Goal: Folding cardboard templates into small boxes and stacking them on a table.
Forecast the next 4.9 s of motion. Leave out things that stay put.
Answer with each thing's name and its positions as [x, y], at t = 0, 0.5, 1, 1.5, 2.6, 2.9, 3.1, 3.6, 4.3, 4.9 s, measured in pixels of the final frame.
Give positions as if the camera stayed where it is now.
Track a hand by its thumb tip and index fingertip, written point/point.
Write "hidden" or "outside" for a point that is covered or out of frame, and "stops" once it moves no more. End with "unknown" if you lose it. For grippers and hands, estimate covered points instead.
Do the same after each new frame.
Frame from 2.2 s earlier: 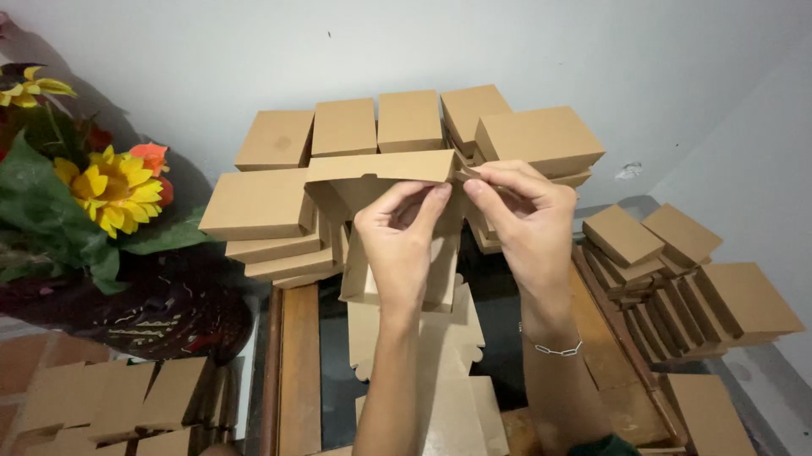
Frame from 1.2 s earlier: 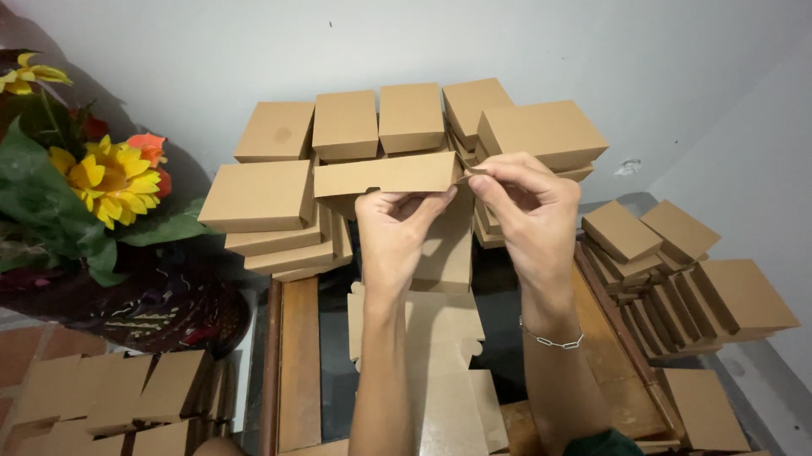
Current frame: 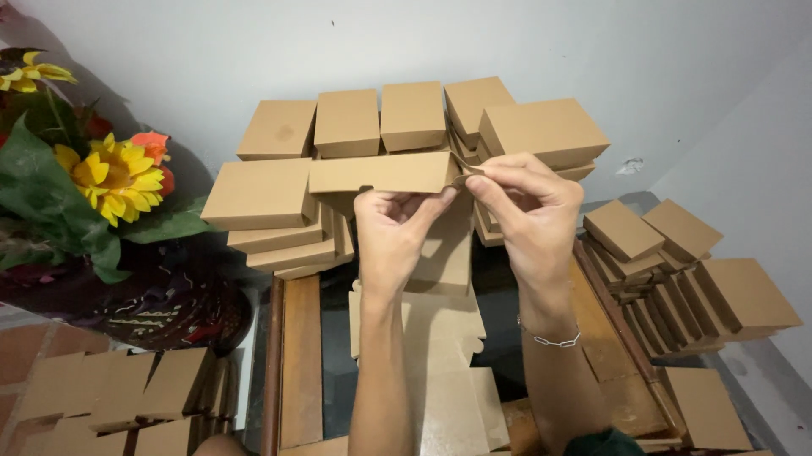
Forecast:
brown cardboard box with hinged lid: [396, 213] [393, 212] [393, 212] [390, 215] [388, 219] [386, 221] [386, 222] [384, 227] [386, 233] [388, 226]
left hand: [456, 189]/[448, 169] [456, 192]/[443, 165] [445, 191]/[438, 173] [450, 191]/[437, 171] [459, 192]/[450, 176] [459, 194]/[455, 182] [458, 194]/[457, 187] [457, 195]/[460, 184] [441, 190]/[453, 177] [458, 188]/[464, 173]
right hand: [468, 177]/[475, 167] [466, 182]/[473, 172] [470, 179]/[482, 167] [463, 186]/[473, 179] [463, 193]/[471, 181] [459, 194]/[471, 183] [458, 193]/[473, 183] [460, 192]/[472, 180] [455, 192]/[471, 168] [459, 187]/[480, 165]

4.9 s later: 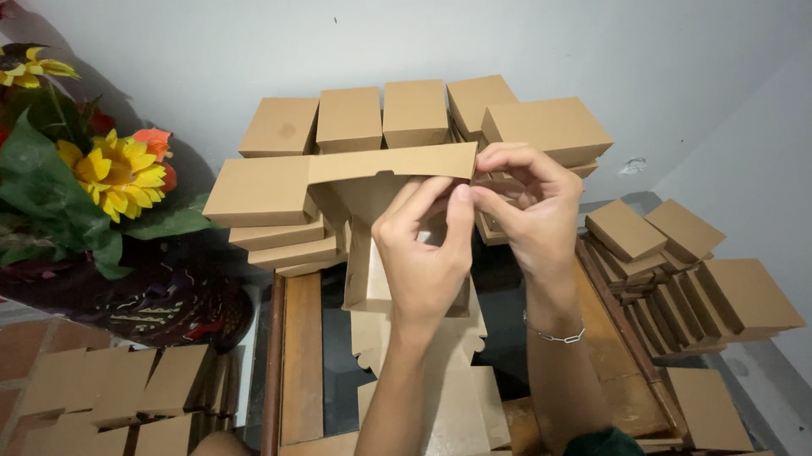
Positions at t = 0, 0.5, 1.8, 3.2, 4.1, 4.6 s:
brown cardboard box with hinged lid: [391, 225] [435, 202] [415, 190] [394, 224] [465, 304] [453, 295]
left hand: [462, 188]/[468, 172] [435, 167]/[437, 169] [435, 174]/[438, 167] [509, 203]/[494, 183] [334, 248]/[365, 129] [387, 259]/[452, 134]
right hand: [462, 187]/[483, 164] [441, 212]/[458, 154] [446, 193]/[466, 147] [486, 189]/[496, 140] [524, 174]/[469, 166] [483, 165]/[471, 156]

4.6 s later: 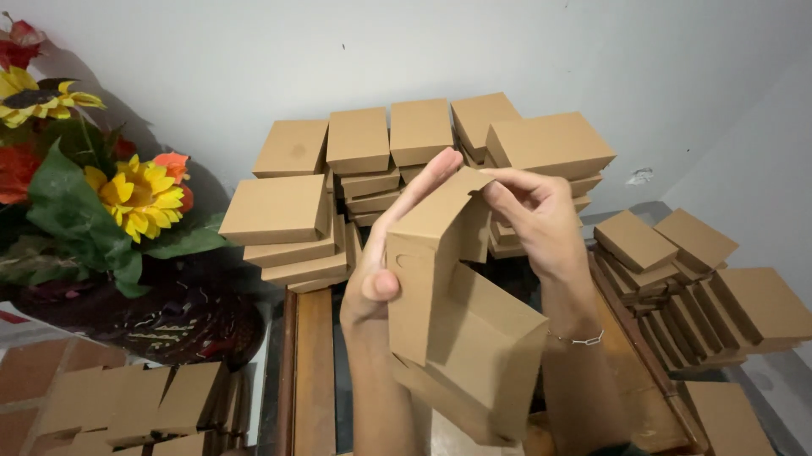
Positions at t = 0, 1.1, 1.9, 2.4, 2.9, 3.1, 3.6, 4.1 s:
brown cardboard box with hinged lid: [459, 310] [470, 308] [467, 310] [471, 311] [479, 304] stops
left hand: [392, 277]/[454, 155] [426, 287]/[471, 167] [414, 300]/[467, 168] [428, 303]/[473, 171] [443, 293]/[478, 172] [443, 296]/[480, 173] [442, 295]/[478, 172] [435, 295]/[477, 172]
right hand: [485, 182]/[474, 174] [492, 197]/[483, 192] [490, 193]/[486, 195] [489, 197]/[487, 192] [500, 201]/[480, 188] [493, 200]/[484, 187] [490, 200]/[486, 186] [497, 184]/[495, 188]

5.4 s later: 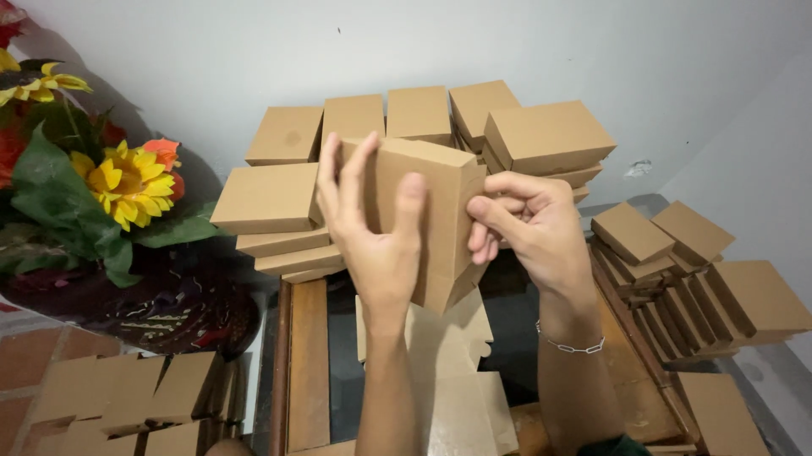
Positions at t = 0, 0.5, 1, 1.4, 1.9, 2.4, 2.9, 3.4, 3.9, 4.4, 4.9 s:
brown cardboard box with hinged lid: [421, 218] [414, 198] [395, 213] [424, 197] [435, 221] [457, 224] [415, 218] [413, 217] [410, 214] [405, 223] [414, 222]
left hand: [411, 177]/[377, 139] [400, 190]/[356, 147] [428, 201]/[413, 200] [456, 212]/[436, 229] [503, 202]/[514, 208] [497, 184]/[497, 176] [473, 183]/[462, 166] [478, 189]/[486, 192] [489, 184]/[484, 166] [485, 188]/[478, 178] [493, 192]/[490, 179]
right hand: [469, 201]/[468, 212] [442, 232]/[439, 230] [435, 230]/[447, 207] [457, 249]/[472, 189] [491, 178]/[473, 173] [485, 175]/[481, 166] [474, 185]/[469, 169] [490, 185]/[483, 170] [486, 172]/[477, 166] [484, 170]/[476, 171] [504, 162]/[492, 168]

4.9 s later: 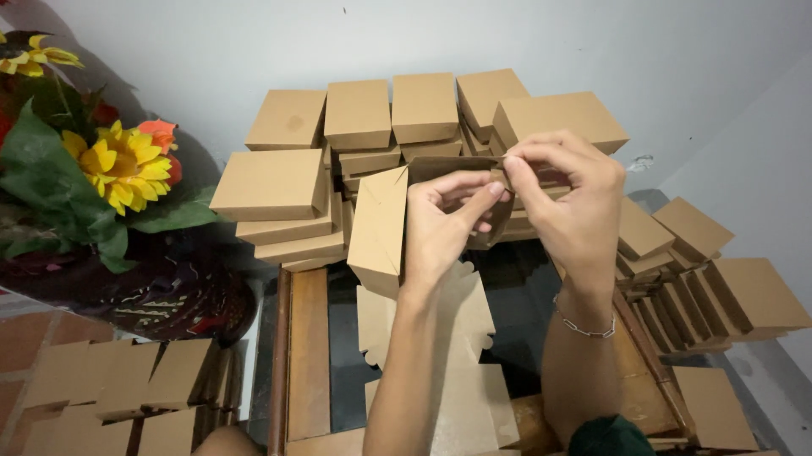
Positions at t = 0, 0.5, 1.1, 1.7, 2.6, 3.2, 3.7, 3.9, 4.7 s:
brown cardboard box with hinged lid: [421, 215] [422, 213] [422, 213] [430, 204] [436, 207] [428, 211] [428, 215] [426, 217] [435, 210]
right hand: [518, 155]/[505, 161] [515, 165]/[510, 169] [514, 166]/[510, 171] [514, 153]/[515, 147] [527, 145]/[524, 142] [521, 154]/[518, 162] [516, 160]/[517, 162] [513, 159]/[513, 162] [512, 175]/[512, 168]

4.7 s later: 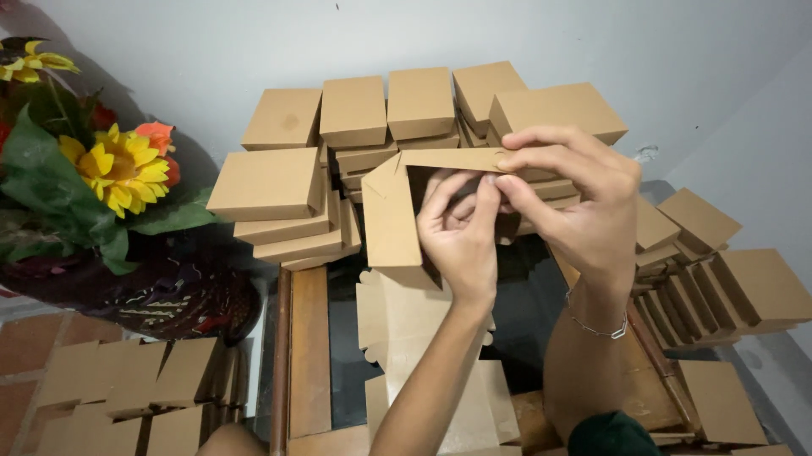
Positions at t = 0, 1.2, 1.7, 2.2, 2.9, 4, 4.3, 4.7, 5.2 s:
brown cardboard box with hinged lid: [426, 206] [417, 246] [398, 271] [407, 293] [425, 290] stops
left hand: [488, 179]/[485, 172] [406, 447]/[381, 351] outside/[491, 427] [396, 370]/[351, 260] [406, 334]/[381, 238] stops
right hand: [502, 169]/[502, 162] [478, 161]/[471, 171] [443, 196]/[440, 209] [440, 247]/[439, 247] [448, 254]/[443, 251] [453, 255]/[447, 252] [450, 257]/[451, 257] [456, 255]/[456, 259] [454, 260]/[459, 265]

